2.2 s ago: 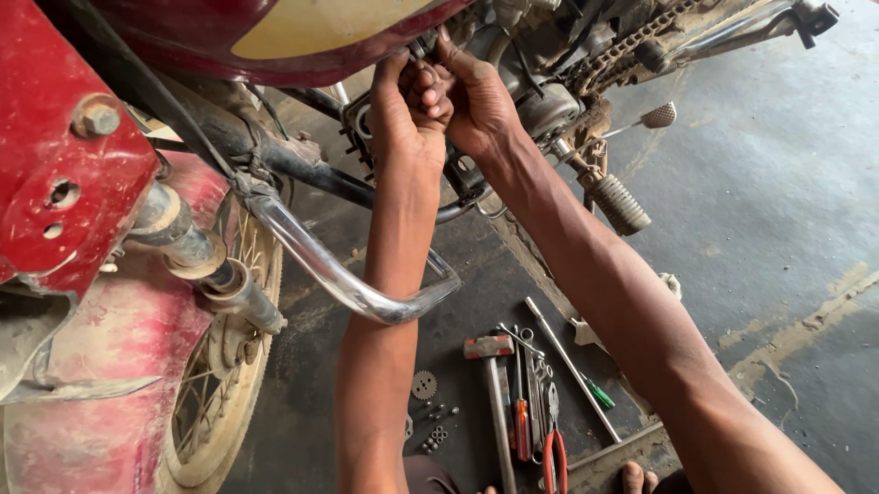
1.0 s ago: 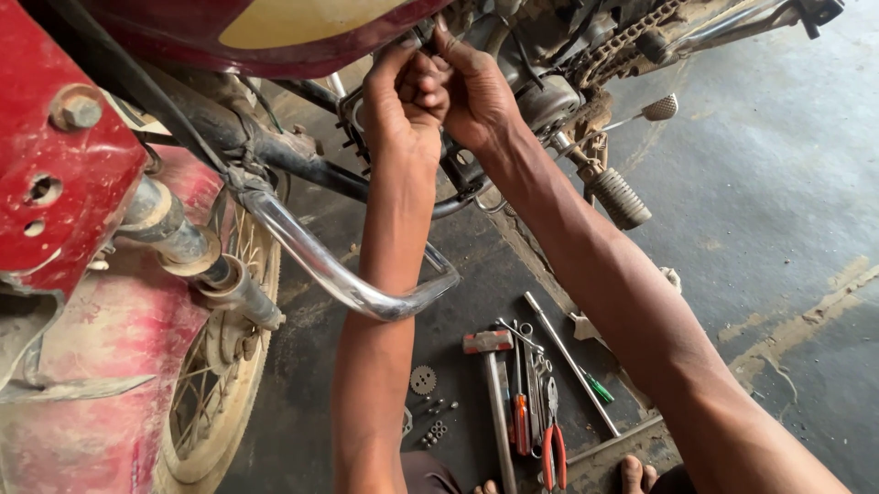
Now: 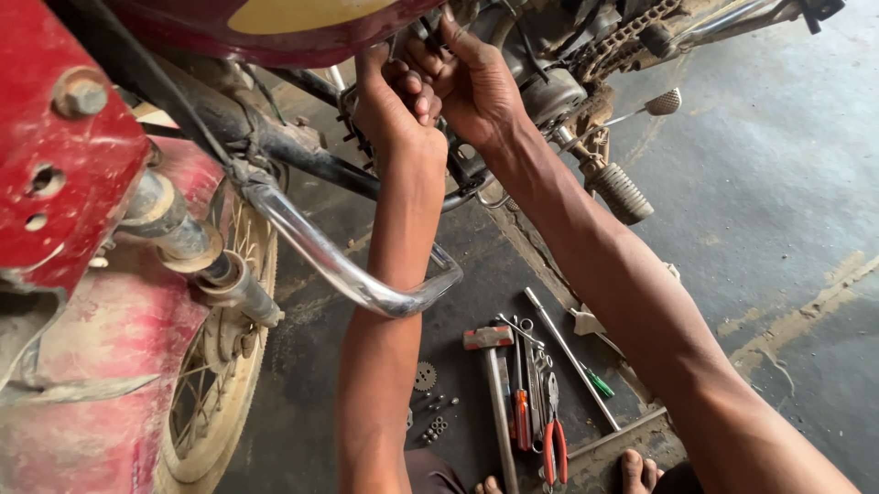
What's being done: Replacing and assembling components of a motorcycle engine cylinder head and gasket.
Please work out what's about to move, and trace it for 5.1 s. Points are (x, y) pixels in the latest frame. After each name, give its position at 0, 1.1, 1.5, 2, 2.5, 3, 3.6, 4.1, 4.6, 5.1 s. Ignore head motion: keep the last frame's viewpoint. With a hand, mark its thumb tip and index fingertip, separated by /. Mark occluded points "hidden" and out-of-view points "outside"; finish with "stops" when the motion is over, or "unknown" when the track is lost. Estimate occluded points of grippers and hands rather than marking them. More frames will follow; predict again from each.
left hand: (383, 36)/(398, 71) (384, 264)/(394, 275) (434, 333)/(427, 336) (448, 371)/(443, 366) (462, 368)/(461, 366) (458, 361)/(467, 365) (428, 342)/(421, 336) (429, 343)/(422, 338) (428, 317)/(421, 312) (409, 213)/(417, 188)
right hand: (452, 14)/(430, 37) (512, 213)/(500, 218) (497, 387)/(485, 383) (501, 356)/(477, 343) (487, 319)/(479, 313) (459, 358)/(461, 351) (490, 405)/(481, 401) (491, 390)/(471, 381) (570, 300)/(555, 286) (526, 308)/(524, 293)

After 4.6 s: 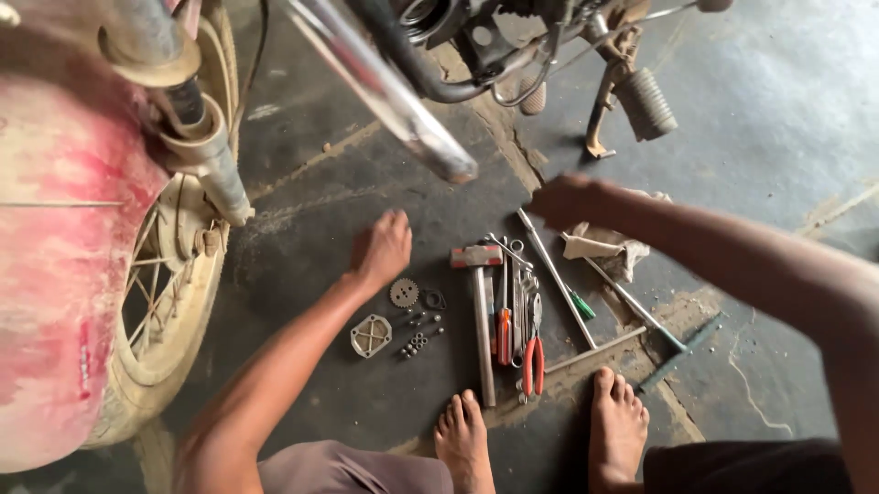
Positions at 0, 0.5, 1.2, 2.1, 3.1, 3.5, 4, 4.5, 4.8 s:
small silver open-ended spanner: (511, 252) (511, 252) hidden (479, 86) (463, 41) (463, 18) (460, 17) (461, 54) (458, 66)
left hand: (407, 227)/(399, 222) (415, 90)/(430, 57) (467, 93)/(446, 37) (440, 92)/(434, 42) (445, 111)/(445, 46) (453, 124)/(443, 29) (475, 119)/(426, 22) (488, 117)/(436, 25) (471, 117)/(434, 36)
right hand: (545, 223)/(531, 209) (500, 230)/(499, 216) (472, 180)/(470, 180) (492, 94)/(492, 93) (452, 66)/(460, 53) (451, 51)/(464, 45) (454, 48)/(459, 48) (462, 61)/(451, 86) (461, 83)/(451, 74)

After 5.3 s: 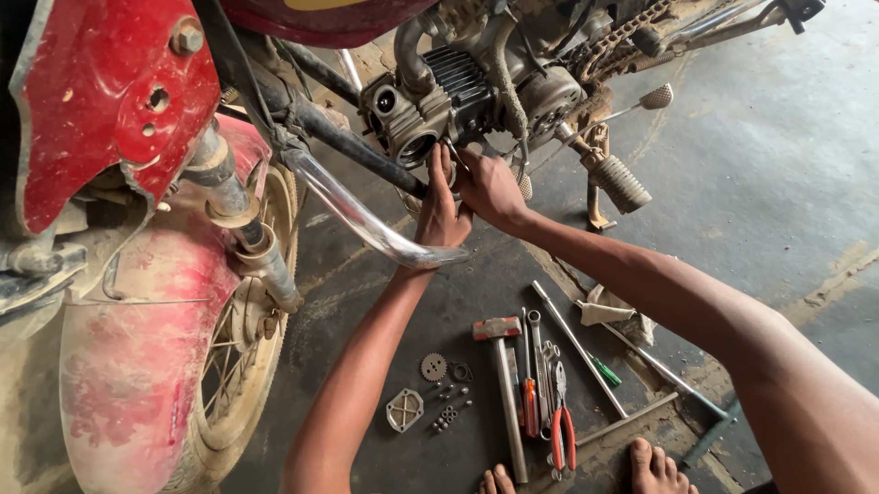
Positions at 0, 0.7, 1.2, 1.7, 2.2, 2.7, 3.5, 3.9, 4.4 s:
small silver open-ended spanner: (457, 156) (453, 136) (455, 136) (458, 141) (456, 141) (456, 131) (463, 142) (465, 153) (460, 141)
left hand: (471, 200)/(435, 142) (472, 206)/(435, 142) (483, 198)/(438, 141) (484, 194)/(439, 139) (494, 194)/(439, 133) (492, 191)/(446, 128) (485, 188)/(445, 128) (472, 199)/(439, 134) (480, 203)/(435, 130)
right hand: (465, 172)/(457, 158) (471, 176)/(453, 141) (467, 172)/(456, 152) (463, 158)/(456, 160) (463, 140)/(467, 178) (464, 136)/(475, 174) (470, 148)/(477, 173) (468, 169)/(471, 180) (469, 167)/(477, 171)

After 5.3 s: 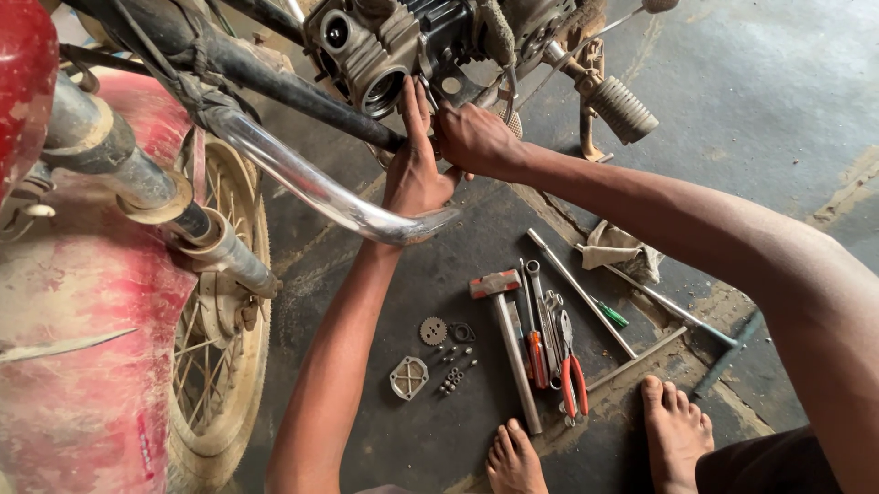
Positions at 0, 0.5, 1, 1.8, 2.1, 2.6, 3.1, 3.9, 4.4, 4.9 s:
left hand: (472, 169)/(403, 80) (472, 167)/(400, 82) (471, 160)/(395, 82) (461, 155)/(395, 85) (461, 144)/(391, 76) (453, 144)/(397, 80) (449, 134)/(408, 84) (441, 138)/(396, 79) stops
right hand: (443, 132)/(450, 132) (442, 126)/(449, 134) (432, 127)/(444, 143) (454, 121)/(463, 115) (440, 111)/(460, 125) (456, 114)/(462, 113) (465, 98)/(449, 103) (442, 129)/(449, 109) (450, 131)/(455, 122) (442, 129)/(456, 113)

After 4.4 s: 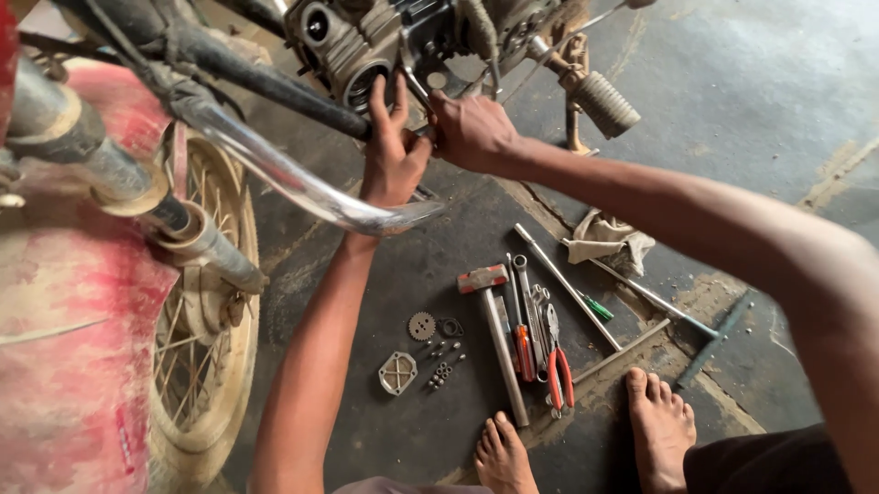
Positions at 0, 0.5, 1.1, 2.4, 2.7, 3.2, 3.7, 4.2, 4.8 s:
small silver open-ended spanner: (419, 91) (420, 91) (420, 86) (405, 73) (406, 81) (411, 85) (417, 87) (411, 88) (406, 76)
left hand: (426, 133)/(375, 79) (421, 136)/(382, 71) (419, 133)/(382, 72) (424, 110)/(379, 73) (426, 119)/(384, 76) (427, 131)/(377, 76) (428, 115)/(370, 75) (431, 129)/(376, 74) (434, 124)/(374, 75)
right hand: (437, 127)/(442, 117) (427, 124)/(442, 108) (435, 115)/(442, 92) (424, 74)/(419, 63) (422, 101)/(412, 87) (430, 139)/(415, 97) (431, 70)/(426, 65) (429, 113)/(420, 75) (415, 69)/(413, 53)

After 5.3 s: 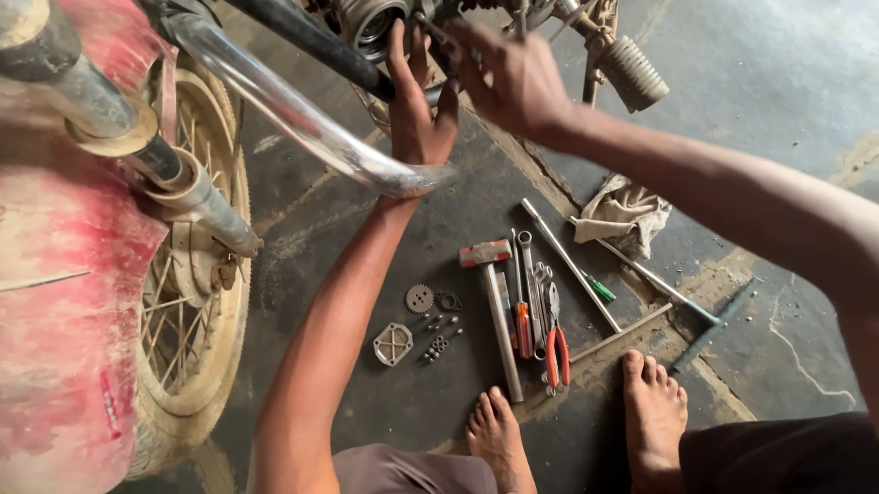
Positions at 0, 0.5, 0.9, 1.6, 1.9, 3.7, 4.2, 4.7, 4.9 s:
small silver open-ended spanner: (434, 34) (440, 43) (442, 42) (439, 45) (439, 39) (560, 246) (561, 271) (561, 291) (561, 291)
left hand: (454, 80)/(398, 20) (450, 78)/(398, 22) (452, 61)/(400, 7) (446, 72)/(397, 16) (449, 75)/(402, 18) unknown
right hand: (458, 49)/(448, 24) (452, 89)/(456, 65) (462, 77)/(461, 73) (457, 76)/(460, 75) (448, 85)/(457, 72) (554, 236)/(568, 234) (569, 296)/(579, 299) (612, 201)/(595, 188) (602, 99)/(591, 79)

